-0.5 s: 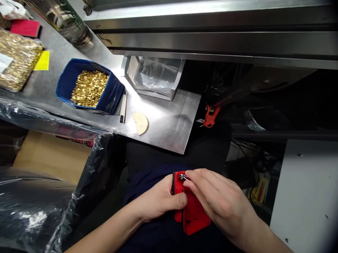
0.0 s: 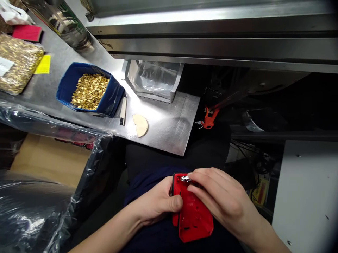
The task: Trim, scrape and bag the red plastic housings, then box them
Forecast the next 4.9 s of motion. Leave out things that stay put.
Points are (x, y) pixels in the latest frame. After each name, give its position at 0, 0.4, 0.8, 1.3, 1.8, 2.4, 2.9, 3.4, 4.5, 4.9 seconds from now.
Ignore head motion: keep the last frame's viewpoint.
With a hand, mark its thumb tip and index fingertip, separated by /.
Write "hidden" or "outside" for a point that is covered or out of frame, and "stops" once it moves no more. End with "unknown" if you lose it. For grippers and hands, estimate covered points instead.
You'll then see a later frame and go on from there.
red plastic housing with black rim: (193, 208) (193, 210) (193, 211) (191, 206) (187, 187) (188, 188) (176, 200) (169, 172) (180, 187) (181, 180)
metal nail clipper: (187, 180) (184, 182) (197, 175) (190, 187) (184, 194) (190, 189) (170, 122) stops
left hand: (184, 204)/(203, 187) (185, 207)/(204, 193) (185, 204)/(204, 195) (188, 215)/(199, 177) (199, 236)/(190, 170) (197, 216)/(192, 167) (160, 185)/(187, 181) (168, 162)/(165, 150) (172, 160)/(187, 160) (170, 150)/(178, 153)
right hand: (196, 189)/(189, 179) (195, 192)/(188, 181) (206, 184)/(200, 176) (196, 194)/(193, 187) (187, 200)/(186, 202) (192, 193)/(191, 195) (168, 124)/(169, 121) (178, 199)/(176, 183) (194, 196)/(181, 188) (193, 195)/(183, 193)

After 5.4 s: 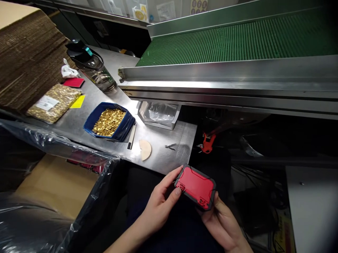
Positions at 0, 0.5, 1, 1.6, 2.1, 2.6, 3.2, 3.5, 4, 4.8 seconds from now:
red plastic housing with black rim: (195, 187) (192, 194) (194, 203) (175, 202) (175, 193) (170, 188) (161, 188) (156, 186) (149, 206) (148, 189)
half-round wooden scraper: (145, 150) (145, 150) (145, 150) (145, 150) (145, 150) (145, 150) (145, 150) (145, 150) (145, 150) (181, 181)
left hand: (181, 187)/(183, 168) (188, 209)/(178, 166) (189, 219)/(191, 178) (171, 242)/(188, 186) (183, 223)/(183, 173) (177, 213)/(178, 174) (164, 219)/(165, 167) (149, 221)/(168, 184) (141, 196)/(160, 185) (156, 207)/(143, 171)
right hand: (213, 193)/(207, 189) (210, 196)/(202, 194) (207, 199)/(187, 195) (209, 193)/(202, 190) (211, 190)/(206, 185) (189, 206)/(182, 191) (185, 197)/(175, 181) (179, 202)/(164, 193) (150, 172)/(149, 174) (174, 177)/(170, 173)

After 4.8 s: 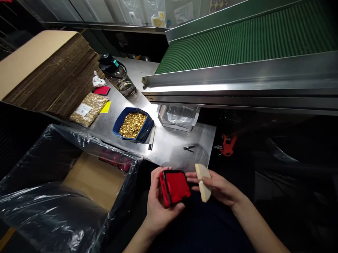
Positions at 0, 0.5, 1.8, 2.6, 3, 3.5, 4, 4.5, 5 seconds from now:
red plastic housing with black rim: (175, 188) (218, 202) (199, 201) (198, 212) (194, 211) stops
half-round wooden scraper: (203, 182) (236, 196) (231, 202) (211, 210) (207, 217) (207, 206) (201, 205) (204, 217) (207, 203)
left hand: (184, 206)/(168, 170) (187, 187)/(195, 174) (194, 174)/(209, 181) (198, 181)/(208, 193) (193, 181)/(203, 192) (191, 179)/(201, 191) (191, 180)/(202, 193) stops
right hand: (198, 177)/(192, 173) (237, 190)/(225, 182) (228, 206)/(223, 202) (212, 219)/(215, 221) (207, 218)/(211, 221) (206, 214)/(210, 218) (205, 214)/(210, 217) (205, 216)/(211, 220) (208, 213)/(213, 217)

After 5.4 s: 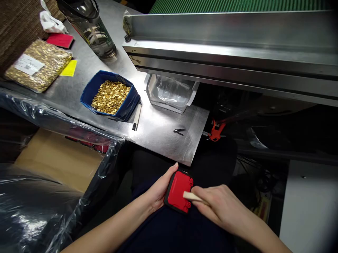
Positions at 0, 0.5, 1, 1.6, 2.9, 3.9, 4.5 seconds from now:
red plastic housing with black rim: (179, 192) (177, 189) (168, 181) (158, 184) (157, 173) (158, 179) (168, 158)
half-round wooden scraper: (193, 197) (187, 180) (158, 131) (151, 125) stops
orange air blow gun: (217, 131) (217, 131) (217, 131) (212, 132) (193, 196) (185, 172) (209, 132)
left hand: (177, 162)/(189, 177) (176, 162)/(185, 178) (162, 158)/(176, 165) (151, 165)/(162, 161) (164, 184)/(154, 153) (157, 197)/(168, 159) (165, 147)/(167, 143)
right hand: (193, 197)/(197, 200) (188, 190)/(192, 192) (165, 129)/(169, 124) (218, 133)/(210, 127) (208, 198)/(208, 198) (193, 175)/(195, 172) (212, 132)/(207, 125)

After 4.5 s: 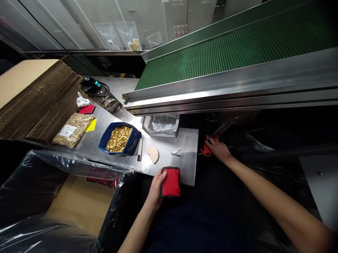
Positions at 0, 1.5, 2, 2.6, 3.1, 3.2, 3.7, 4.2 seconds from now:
red plastic housing with black rim: (171, 182) (182, 174) stops
small clear plastic bag: hidden hidden hidden hidden (163, 125) (165, 130) (185, 156) (190, 159)
left hand: (165, 172)/(169, 168) (170, 169)/(165, 163) (166, 169)/(162, 162) (169, 119)/(165, 120) (163, 124)/(162, 129) (164, 130)/(164, 136) (171, 151)/(174, 157) (180, 165)/(181, 160)
right hand: (211, 148)/(206, 142) (210, 144)/(209, 145) (211, 142)/(210, 143) (223, 157)/(221, 155) (221, 154)/(217, 154) (207, 154)/(204, 153) (186, 154)/(195, 165) (195, 164)/(210, 174)

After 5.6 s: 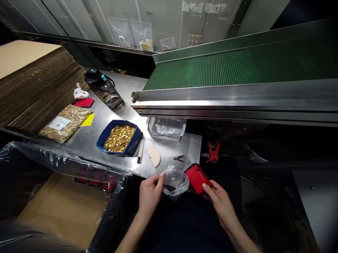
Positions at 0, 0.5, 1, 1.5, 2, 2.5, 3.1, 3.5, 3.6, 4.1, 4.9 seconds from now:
red plastic housing with black rim: (198, 179) (197, 193) (204, 184) (200, 182) (201, 190) (199, 205) (182, 226) (180, 243) (185, 245) (193, 235) (201, 204)
small clear plastic bag: (175, 182) (191, 174) (193, 175) (195, 177) (197, 186) (201, 206) (180, 219) (180, 238) (187, 240) (195, 236) (201, 208)
left hand: (165, 174)/(159, 189) (183, 174)/(177, 187) (183, 183)/(186, 182) (191, 181)/(190, 189) (184, 184)/(180, 194) (194, 221)/(184, 233) (177, 197)/(189, 200) (190, 202)/(195, 219) (191, 204)/(193, 210) outside/(190, 219) (210, 226)/(191, 175)
right hand: (204, 183)/(201, 182) (205, 206)/(201, 204) (210, 192)/(208, 194) (197, 187)/(200, 189) (215, 200)/(207, 199) (222, 230)/(216, 238) (191, 195)/(186, 186) (195, 226)/(195, 234) (197, 225)/(200, 233) (213, 246)/(210, 239) (208, 189)/(205, 189)

